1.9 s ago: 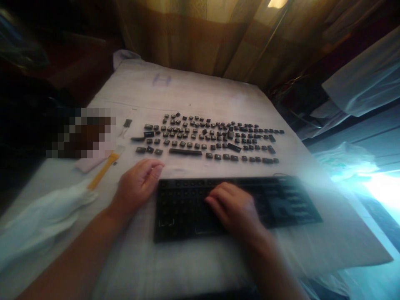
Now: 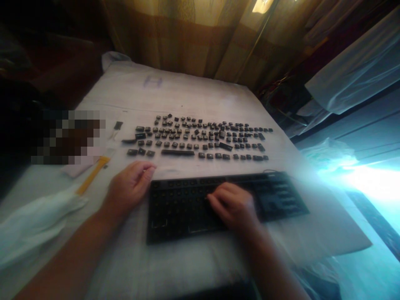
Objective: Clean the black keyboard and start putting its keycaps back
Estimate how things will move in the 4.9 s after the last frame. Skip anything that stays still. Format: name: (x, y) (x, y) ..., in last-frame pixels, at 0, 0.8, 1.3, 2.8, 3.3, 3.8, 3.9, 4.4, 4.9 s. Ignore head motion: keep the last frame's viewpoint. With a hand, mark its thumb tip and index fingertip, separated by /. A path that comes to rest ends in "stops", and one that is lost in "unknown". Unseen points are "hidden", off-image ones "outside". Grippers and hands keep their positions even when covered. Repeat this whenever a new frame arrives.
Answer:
small cotton swab: (207, 197) (206, 194) (208, 197) (219, 195) (217, 196) (215, 196) (214, 195) (214, 196) (229, 195)
left hand: (152, 170)/(154, 170) (153, 170)/(154, 170) (152, 170)/(154, 170) (152, 162)/(153, 165) (156, 154)/(156, 161) (158, 155)/(157, 163) (157, 156)/(156, 164) (155, 160)/(155, 167) (156, 159)/(156, 165)
right hand: (211, 193)/(213, 204) (209, 192)/(217, 208) (211, 194)/(207, 199) (225, 191)/(224, 198) (221, 192)/(220, 199) (219, 193)/(219, 201) (218, 192)/(220, 202) (218, 191)/(221, 203) (236, 189)/(235, 202)

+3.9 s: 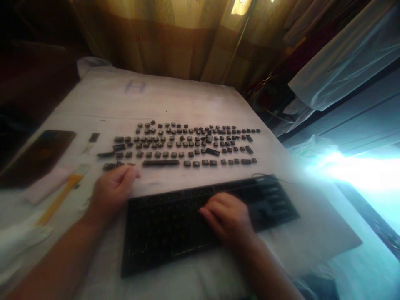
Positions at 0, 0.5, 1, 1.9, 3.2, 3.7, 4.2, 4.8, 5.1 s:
small cotton swab: (199, 210) (199, 211) (214, 210) (208, 207) (219, 208) (215, 208) (213, 206) stops
right hand: (203, 207)/(206, 217) (202, 206)/(207, 218) (220, 203)/(220, 217) (211, 203)/(209, 208) (226, 201)/(227, 214) (219, 202)/(218, 211) (217, 202)/(217, 211) (214, 199)/(220, 214) (215, 202)/(213, 199)

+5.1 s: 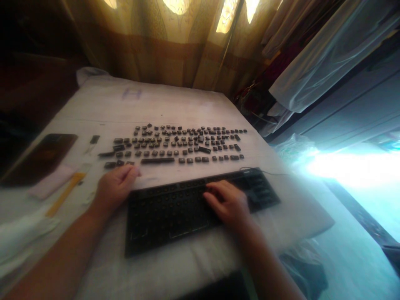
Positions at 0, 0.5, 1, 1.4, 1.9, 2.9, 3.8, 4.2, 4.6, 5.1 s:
small cotton swab: (203, 194) (207, 196) (208, 195) (216, 192) (214, 193) (213, 194) (223, 190) (220, 193) stops
right hand: (207, 191)/(205, 189) (211, 191)/(210, 198) (212, 191)/(214, 202) (222, 189)/(223, 198) (219, 190)/(219, 198) (217, 188)/(220, 201) (230, 185)/(229, 196) (225, 188)/(225, 198) (223, 188)/(221, 195) (222, 187)/(222, 197)

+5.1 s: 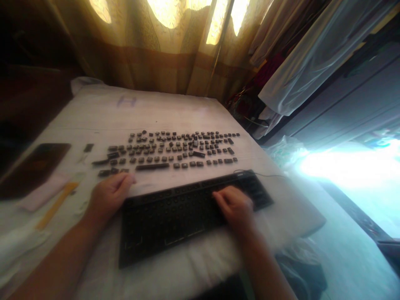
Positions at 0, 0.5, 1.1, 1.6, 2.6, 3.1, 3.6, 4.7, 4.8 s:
small cotton swab: (212, 194) (211, 194) (223, 193) (219, 195) (218, 194) (219, 194) (229, 195) (227, 191) (226, 192)
right hand: (216, 190)/(217, 201) (215, 190)/(220, 203) (228, 188)/(229, 199) (223, 190)/(222, 198) (221, 188)/(220, 193) (225, 189)/(222, 192) (236, 190)/(233, 194) (231, 187)/(235, 202) (231, 187)/(235, 201)

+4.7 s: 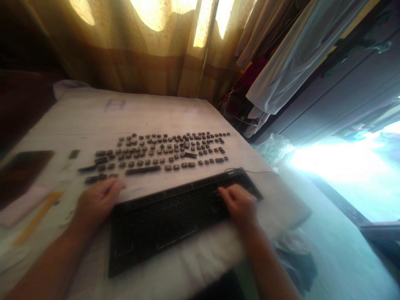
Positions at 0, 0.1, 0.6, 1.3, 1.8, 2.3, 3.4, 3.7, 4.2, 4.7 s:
small cotton swab: (218, 191) (218, 191) (219, 197) (215, 199) (214, 196) (214, 200) (210, 203) stops
right hand: (221, 187)/(226, 200) (221, 187)/(226, 200) (224, 192)/(225, 201) (219, 194)/(219, 203) (218, 192)/(225, 208) (220, 196)/(223, 209) (215, 198)/(213, 206) (213, 197)/(216, 209) (215, 196)/(218, 210) (215, 197)/(213, 204)

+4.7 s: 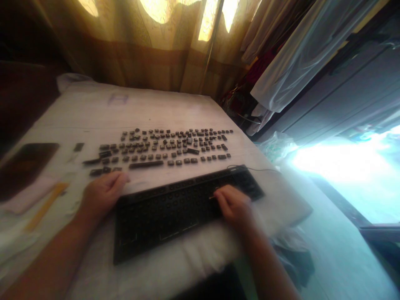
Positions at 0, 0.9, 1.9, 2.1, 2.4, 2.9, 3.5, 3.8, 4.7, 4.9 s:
small cotton swab: (212, 197) (208, 199) (206, 199) (206, 199) (206, 200) (200, 202) (199, 202) (200, 202) (199, 202) (196, 204)
right hand: (217, 192)/(215, 199) (215, 195)/(211, 201) (210, 195)/(210, 205) (211, 195)/(209, 203) (212, 197)/(208, 201) (206, 199)/(203, 204) (203, 198)/(207, 211) (204, 197)/(207, 208) (207, 200)/(202, 204) (203, 202)/(199, 206)

